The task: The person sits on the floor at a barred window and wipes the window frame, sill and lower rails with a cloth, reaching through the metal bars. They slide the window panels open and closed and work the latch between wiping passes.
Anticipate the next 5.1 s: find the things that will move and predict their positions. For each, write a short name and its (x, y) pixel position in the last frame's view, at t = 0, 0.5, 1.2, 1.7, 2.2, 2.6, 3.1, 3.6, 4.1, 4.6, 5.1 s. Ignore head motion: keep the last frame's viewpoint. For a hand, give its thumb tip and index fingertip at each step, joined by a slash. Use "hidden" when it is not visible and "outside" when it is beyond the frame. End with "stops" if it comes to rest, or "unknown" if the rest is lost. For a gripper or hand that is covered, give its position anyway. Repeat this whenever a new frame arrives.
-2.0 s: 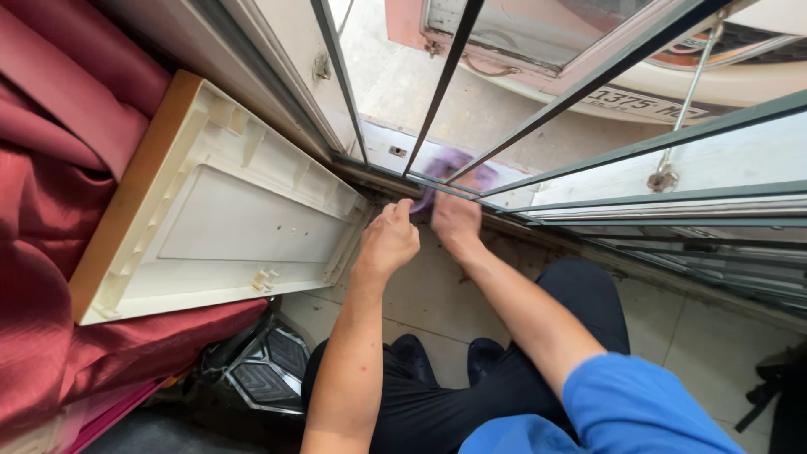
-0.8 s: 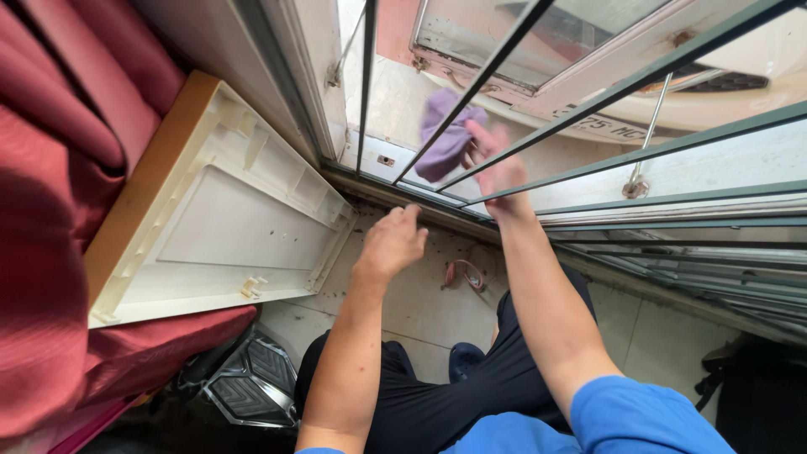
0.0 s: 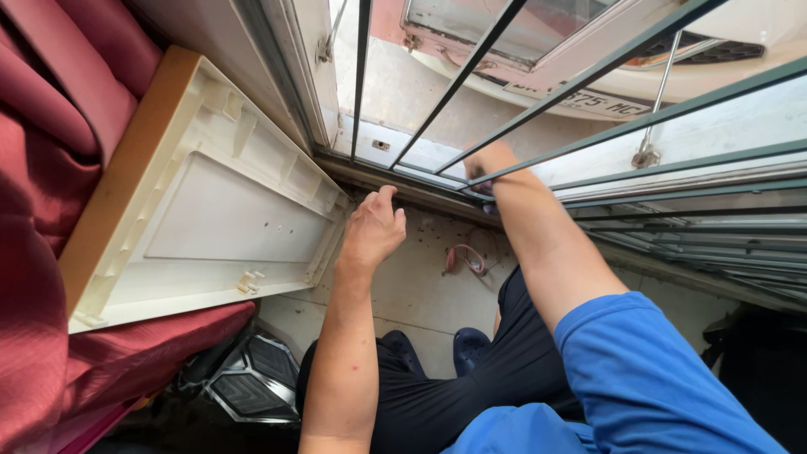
purple cleaning cloth: (485, 192) (479, 185) (396, 134) (393, 139) (367, 122) (342, 132) (374, 123) (434, 143) (411, 145) (404, 154) (357, 120)
left hand: (400, 210)/(391, 189) (385, 214)/(376, 193) (424, 160)/(425, 111) (400, 150)/(397, 140) (391, 136)/(389, 133) (385, 154)/(381, 143) (381, 130)/(378, 135) (425, 150)/(424, 145) (420, 141)/(416, 136) (400, 139)/(388, 137) (447, 278)/(433, 249)
right hand: (452, 156)/(466, 142) (466, 151)/(472, 137) (441, 130)/(420, 156) (462, 131)/(427, 155) (460, 145)/(435, 154) (458, 143)/(438, 155) (459, 145)/(442, 153) (457, 145)/(443, 155) (455, 147)/(441, 152) (399, 246)/(407, 210) (354, 181)/(349, 141)

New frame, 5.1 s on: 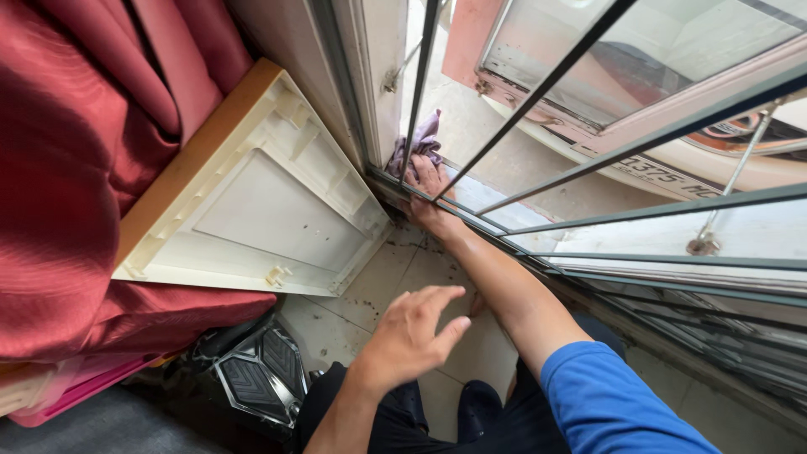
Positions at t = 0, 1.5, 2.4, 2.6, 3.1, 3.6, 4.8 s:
purple cleaning cloth: (417, 148) (477, 176) (497, 249) (506, 252) (566, 235) (633, 219) (455, 229)
left hand: (465, 320)/(458, 287) (452, 298)/(446, 273) (486, 276)/(483, 252) (498, 284)/(490, 274) (583, 259)/(585, 228) (611, 242)/(605, 235) (458, 234)/(430, 203)
right hand: (401, 204)/(405, 166) (410, 215)/(438, 159) (485, 268)/(489, 252) (498, 266)/(514, 252) (588, 290)/(588, 274) (605, 287)/(596, 282) (454, 249)/(466, 239)

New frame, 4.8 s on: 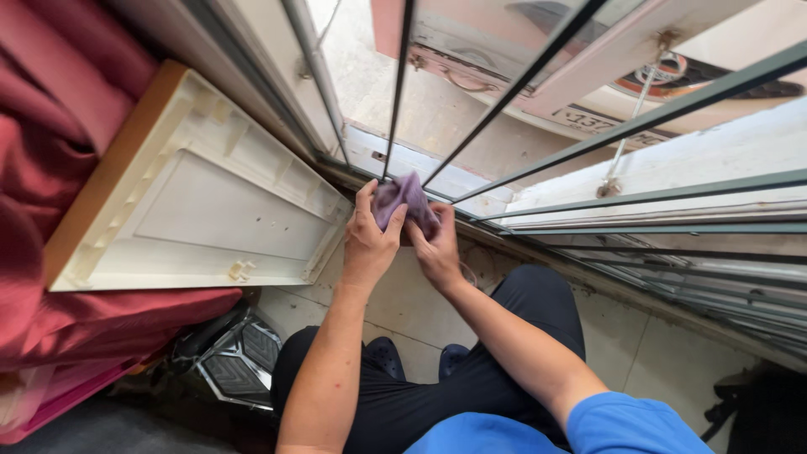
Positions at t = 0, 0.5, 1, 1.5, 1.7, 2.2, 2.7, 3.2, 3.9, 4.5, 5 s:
purple cleaning cloth: (403, 204) (339, 102) (349, 115) (345, 142) (343, 101) (338, 136) (399, 213) (423, 170) (411, 184) (403, 238) (466, 255)
left hand: (404, 208)/(375, 182) (366, 209)/(329, 184) (373, 217)/(344, 192) (360, 213)/(333, 191) (359, 214)/(333, 191) (369, 210)/(345, 191) (380, 220)/(355, 198) (399, 256)/(387, 229) (419, 263)/(410, 237) (386, 230)/(384, 224) (363, 187)/(359, 172)
right hand: (407, 223)/(418, 213) (367, 91)/(344, 80) (367, 116)/(347, 114) (343, 114)/(333, 126) (364, 101)/(350, 113) (358, 132)/(337, 124) (426, 214)/(432, 210) (407, 204)/(408, 165) (399, 197)/(421, 158) (410, 252)/(415, 224) (482, 233)/(501, 234)

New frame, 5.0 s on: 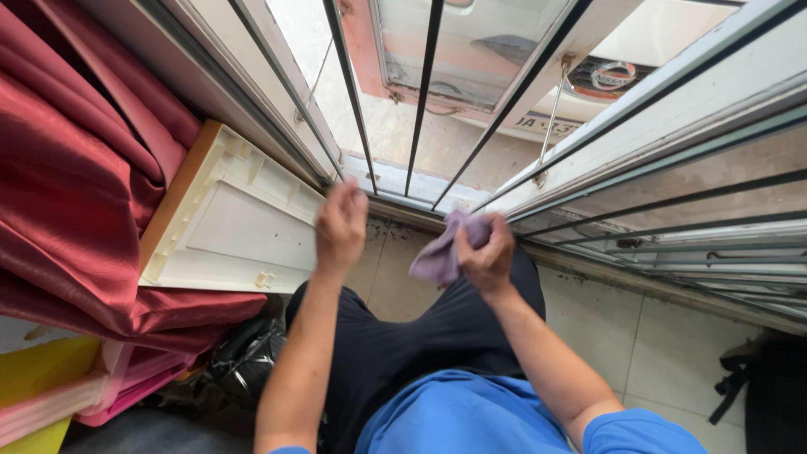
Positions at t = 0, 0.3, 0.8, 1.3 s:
purple cleaning cloth: (450, 247) (468, 200) (446, 180) (445, 181)
left hand: (359, 200)/(356, 190) (331, 84)/(346, 68) outside outside/(328, 10)
right hand: (461, 228)/(476, 227) (456, 204)/(493, 162) (453, 170)/(453, 155) (453, 175)/(451, 154)

